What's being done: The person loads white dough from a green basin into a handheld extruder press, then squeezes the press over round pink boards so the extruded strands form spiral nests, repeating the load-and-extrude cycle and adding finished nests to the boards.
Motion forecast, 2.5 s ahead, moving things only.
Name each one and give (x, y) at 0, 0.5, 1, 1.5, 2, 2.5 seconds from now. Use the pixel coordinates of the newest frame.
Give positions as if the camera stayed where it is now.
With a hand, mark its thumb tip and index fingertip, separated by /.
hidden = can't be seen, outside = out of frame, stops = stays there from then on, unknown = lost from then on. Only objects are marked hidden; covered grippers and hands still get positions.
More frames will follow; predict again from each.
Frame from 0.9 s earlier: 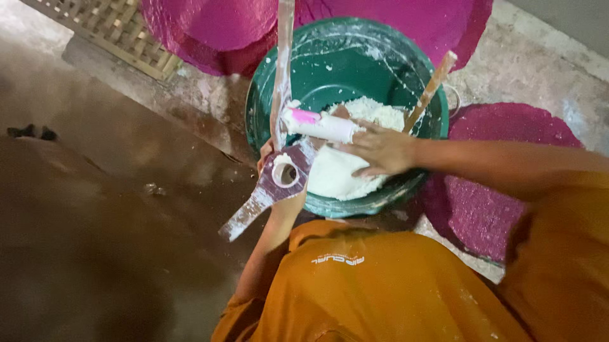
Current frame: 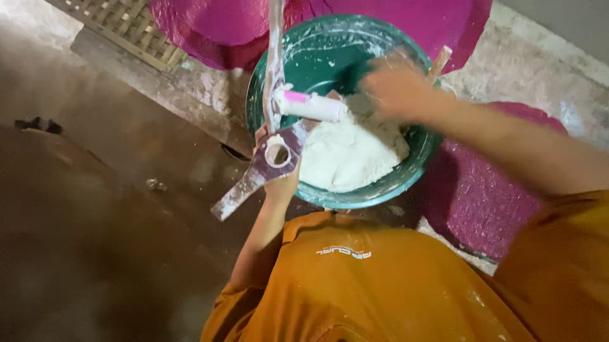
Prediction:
handheld dough extruder press: (278, 144) (262, 125) (267, 124) (300, 131) (316, 145) (283, 106)
wooden spatula: (428, 84) (353, 119) (338, 152) (384, 154) (349, 167) (341, 156)
scoop of white dough: hidden hidden hidden (337, 137) (324, 153) (293, 120)
left hand: (298, 143)/(290, 133) (282, 126)/(274, 115) (287, 128)/(273, 110) (318, 133)/(303, 110) (335, 158)/(329, 128) (301, 112)/(284, 81)
right hand: (365, 118)/(357, 92) (380, 118)/(374, 113) (340, 164)/(328, 154) (408, 151)/(392, 154) (371, 170)/(361, 160) (359, 162)/(346, 138)

